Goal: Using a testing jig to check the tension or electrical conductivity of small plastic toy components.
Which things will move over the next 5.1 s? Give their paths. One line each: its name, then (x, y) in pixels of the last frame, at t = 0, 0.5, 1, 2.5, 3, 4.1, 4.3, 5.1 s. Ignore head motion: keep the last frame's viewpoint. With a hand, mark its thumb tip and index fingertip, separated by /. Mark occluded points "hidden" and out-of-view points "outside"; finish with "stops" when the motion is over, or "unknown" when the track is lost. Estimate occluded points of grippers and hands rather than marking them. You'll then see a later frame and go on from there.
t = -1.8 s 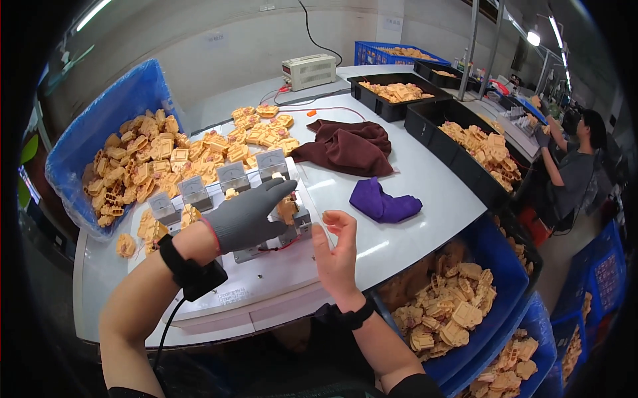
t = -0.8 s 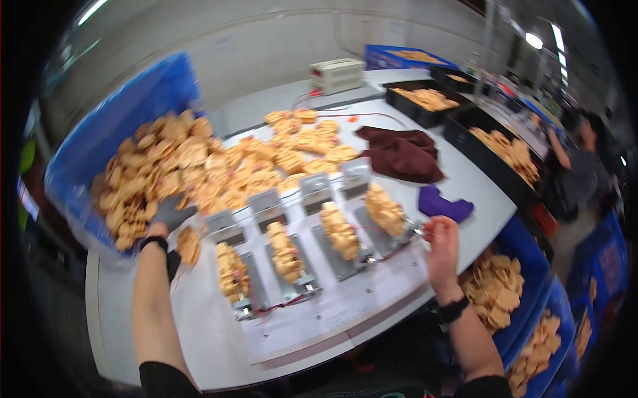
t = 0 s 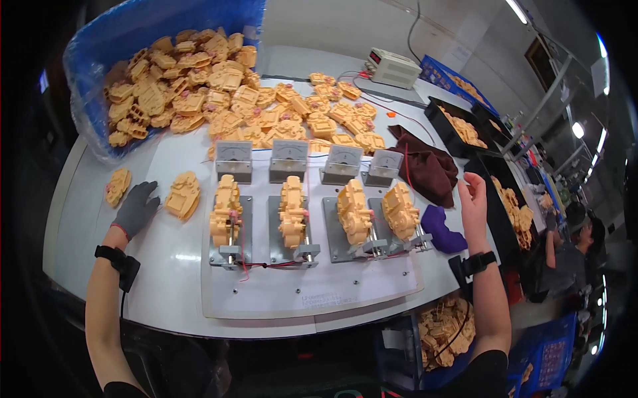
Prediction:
tan plastic toy gearbox: (118, 186) (118, 186) (118, 186) (118, 186) (98, 218) (177, 209) (141, 239) (167, 253)
left hand: (159, 201)/(155, 184) (169, 213)/(161, 191) (109, 129)/(98, 125) (95, 179)/(78, 165) (113, 238)/(100, 217) (178, 228)/(168, 214) (130, 236)/(147, 222) (131, 256)/(159, 241)
right hand: (459, 186)/(464, 177) (424, 187)/(423, 178) (501, 257)/(502, 251) (462, 285)/(461, 281) (412, 274)/(415, 259) (371, 315)/(368, 304) (370, 306)/(371, 294) (400, 270)/(399, 267)

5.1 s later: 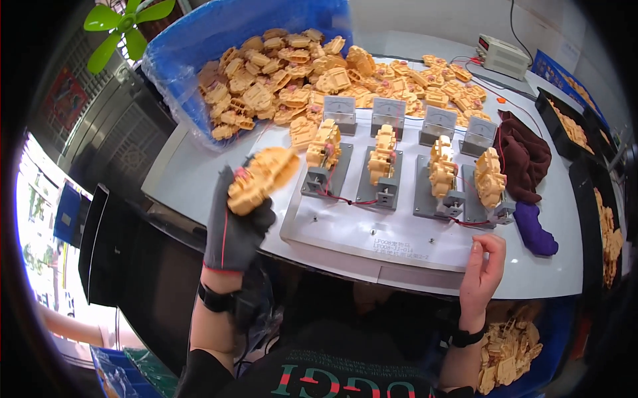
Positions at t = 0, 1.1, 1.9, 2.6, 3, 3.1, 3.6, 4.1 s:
tan plastic toy gearbox: (262, 179) (265, 138) stops
left hand: (228, 168)/(257, 164) (307, 229)/(309, 214) (310, 227)/(311, 216) (302, 225)/(306, 216) (300, 222)/(304, 213) (297, 220)/(301, 211) (301, 208)/(301, 207) (300, 207)/(300, 205)
right hand: (477, 245)/(477, 241) (491, 252)/(491, 249) (436, 246)/(438, 236) (487, 250)/(488, 241) (487, 257)/(490, 247) (487, 257)/(490, 248) (427, 243)/(435, 237) (419, 233)/(425, 235)

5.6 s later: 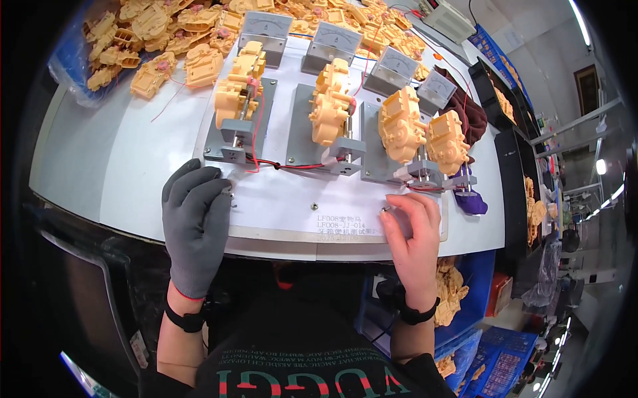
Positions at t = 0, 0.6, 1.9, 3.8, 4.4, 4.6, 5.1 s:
left hand: (218, 198)/(223, 186) (224, 196)/(228, 184) (238, 207)/(237, 193) (215, 209)/(216, 196) (217, 205)/(218, 190) stops
right hand: (381, 219)/(389, 203) (320, 208)/(324, 200) (330, 203)/(328, 197) (429, 223)/(432, 215) (436, 221)/(436, 213) (436, 220)/(435, 213) (415, 220)/(420, 209)

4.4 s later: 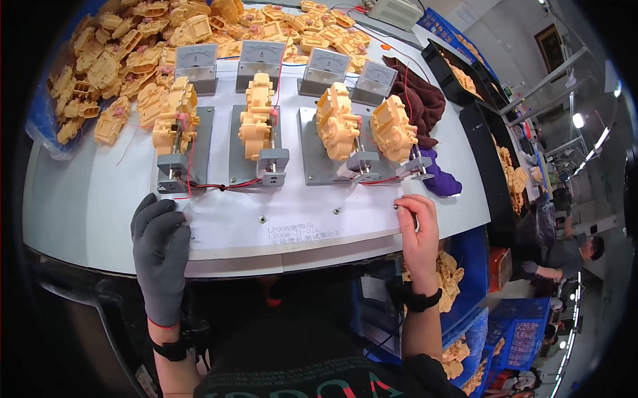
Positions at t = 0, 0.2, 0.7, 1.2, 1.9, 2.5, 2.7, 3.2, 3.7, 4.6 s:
left hand: (182, 234)/(180, 221) (181, 234)/(179, 221) (181, 235)/(176, 218) (267, 224)/(263, 212) (179, 241)/(171, 226) (186, 243)/(183, 228) (188, 240)/(183, 227) (186, 228)/(184, 220) (191, 222)/(188, 213) (192, 226)/(188, 217)
right hand: (402, 211)/(400, 203) (401, 210)/(399, 204) (375, 215)/(377, 203) (344, 215)/(345, 207) (279, 235)/(276, 218) (274, 239)/(276, 223) (275, 238)/(276, 222) (273, 232)/(274, 218) (247, 251)/(248, 229) (190, 230)/(201, 181)

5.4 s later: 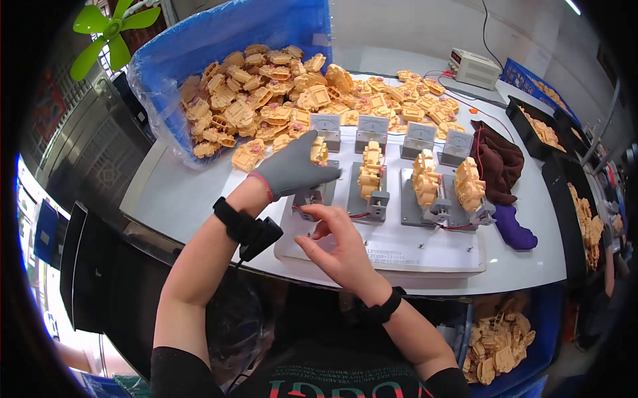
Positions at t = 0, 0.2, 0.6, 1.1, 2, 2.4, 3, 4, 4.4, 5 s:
tan plastic toy gearbox: (318, 152) (316, 144) (147, 220) (158, 257) (150, 265) stops
left hand: (327, 162)/(309, 134) (322, 161)/(309, 122) (137, 211)/(119, 197) (143, 245)/(131, 241) (190, 256)/(160, 243) (193, 260)/(171, 238) (211, 244)/(191, 218) (307, 264)/(304, 251) (282, 259)/(281, 240) (300, 260)/(299, 246)
right hand: (304, 240)/(309, 207) (296, 248)/(305, 209) (307, 252)/(313, 222) (378, 250)/(380, 238) (382, 241)/(383, 237) (383, 242)/(383, 239) (378, 244)/(379, 239) (372, 249)/(374, 242) (363, 245)/(368, 241) (369, 250)/(371, 244)

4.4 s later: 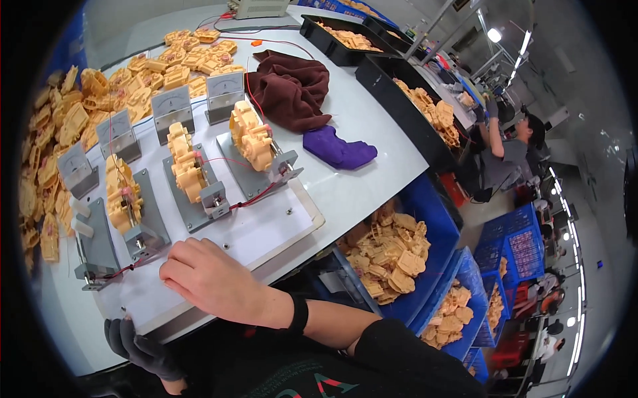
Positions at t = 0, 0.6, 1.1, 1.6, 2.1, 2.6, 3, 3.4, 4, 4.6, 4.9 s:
tan plastic toy gearbox: (123, 193) (123, 193) (123, 193) (123, 193) (123, 193) (123, 193) (123, 193) (123, 193) (123, 193) (117, 192) (99, 255)
left hand: (134, 337)/(119, 317) (143, 330)/(133, 313) (143, 327)/(133, 313) (146, 324)/(134, 311) (140, 334)/(127, 317) (140, 336)/(128, 317) (139, 335)/(127, 316) (135, 327)/(124, 315) (105, 234)/(109, 170) (103, 207)/(111, 194) (89, 273)/(76, 245)
right hand: (170, 283)/(170, 277) (181, 283)/(177, 277) (180, 280)/(180, 265) (184, 273)/(183, 257) (172, 284)/(172, 275) (174, 285)/(174, 277) (174, 281)/(174, 273) (174, 277)/(173, 249) (158, 279)/(145, 226) (144, 288)/(136, 258) (162, 298)/(176, 235)

